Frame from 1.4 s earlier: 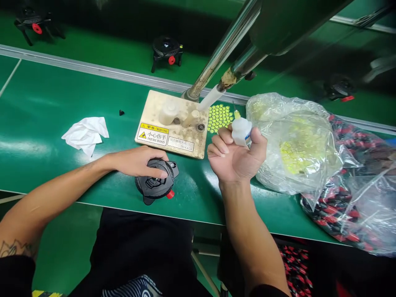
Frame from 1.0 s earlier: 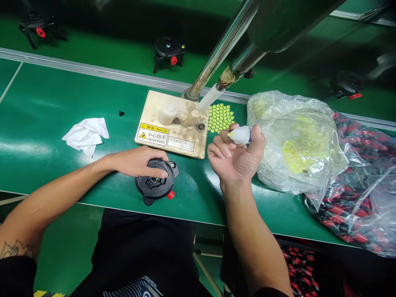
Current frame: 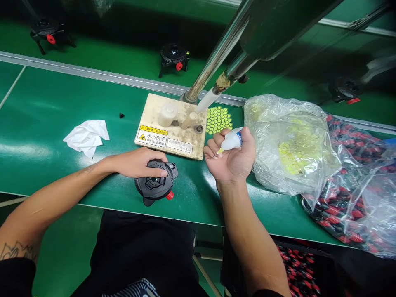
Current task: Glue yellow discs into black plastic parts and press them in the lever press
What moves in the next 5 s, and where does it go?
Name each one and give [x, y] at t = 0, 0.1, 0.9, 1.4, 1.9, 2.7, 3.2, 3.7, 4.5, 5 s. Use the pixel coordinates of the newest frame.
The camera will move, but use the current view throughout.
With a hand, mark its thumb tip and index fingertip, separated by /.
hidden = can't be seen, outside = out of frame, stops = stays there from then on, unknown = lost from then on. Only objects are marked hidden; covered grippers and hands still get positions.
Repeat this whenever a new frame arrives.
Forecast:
white glue bottle with blue label: [232, 140] [231, 140] [229, 141] [227, 141] [227, 142] [227, 142] [229, 141] [228, 157] [220, 171] [219, 170]
right hand: [245, 121]/[226, 135] [245, 121]/[225, 135] [245, 119]/[224, 135] [242, 120]/[223, 135] [242, 121]/[222, 135] [242, 123]/[222, 135] [244, 125]/[223, 135] [219, 151]/[213, 148] [200, 166]/[202, 157] [202, 168]/[203, 157]

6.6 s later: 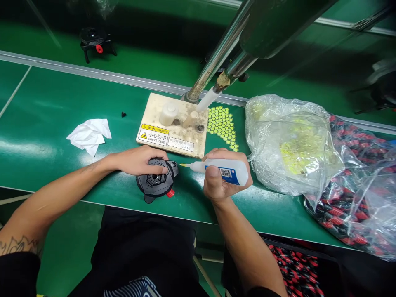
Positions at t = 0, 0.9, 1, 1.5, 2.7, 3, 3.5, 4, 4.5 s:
right hand: [205, 166]/[206, 157] [204, 166]/[206, 158] [203, 165]/[206, 157] [203, 161]/[203, 154] [201, 159]/[202, 154] [201, 160]/[202, 153] [200, 159]/[201, 154] [201, 159]/[202, 154] [205, 159]/[204, 153]

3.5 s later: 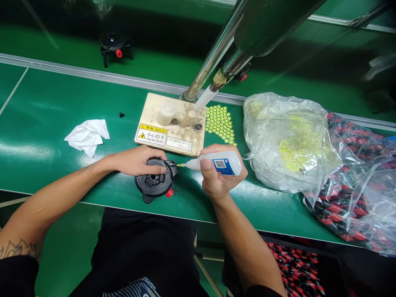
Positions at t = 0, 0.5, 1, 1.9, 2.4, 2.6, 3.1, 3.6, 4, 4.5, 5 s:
white glue bottle with blue label: [218, 163] [219, 163] [221, 164] [219, 174] [224, 174] [255, 157] [235, 189] [258, 187] stops
black plastic part with red knob: [155, 179] [155, 179] [155, 179] [155, 183] [156, 183] [153, 184] [150, 186] [148, 187] [151, 181] stops
left hand: [167, 171]/[166, 167] [166, 171]/[166, 167] [166, 171]/[165, 168] [168, 173]/[164, 171] [167, 173]/[164, 171] [164, 177]/[165, 175] [159, 184]/[169, 179] [160, 186]/[167, 180] [164, 173]/[165, 170] stops
right hand: [198, 158]/[200, 153] [199, 158]/[200, 153] [203, 159]/[202, 153] [196, 169]/[202, 162] [200, 170]/[204, 161] [251, 153]/[232, 148] [232, 192]/[231, 180] [249, 182]/[262, 183] [261, 202]/[279, 203] [209, 139]/[206, 132] [198, 165]/[198, 166]

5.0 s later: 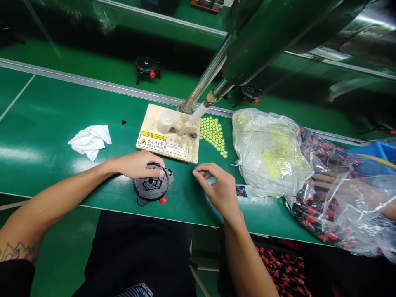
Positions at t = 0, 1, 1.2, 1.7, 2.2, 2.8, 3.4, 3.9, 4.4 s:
black plastic part with red knob: [152, 183] [154, 184] [157, 184] [156, 185] [155, 186] [150, 184] [148, 183] [166, 114] [174, 120]
right hand: [194, 170]/[194, 171] [174, 178]/[167, 178] [175, 181]/[168, 180] unknown

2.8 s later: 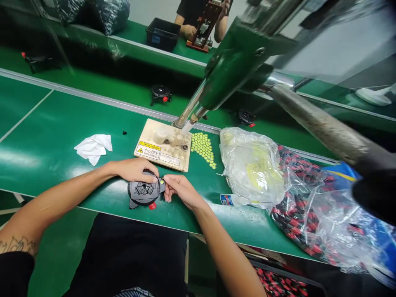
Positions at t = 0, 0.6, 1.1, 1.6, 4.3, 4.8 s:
black plastic part with red knob: [145, 189] [144, 187] [162, 128] [169, 133] hidden hidden
left hand: [156, 181]/[158, 183] [142, 185]/[135, 164] [160, 121]/[163, 112] [174, 139]/[178, 123] unknown
right hand: [163, 176]/[166, 191] [163, 180]/[159, 189] [180, 201]/[171, 203] unknown

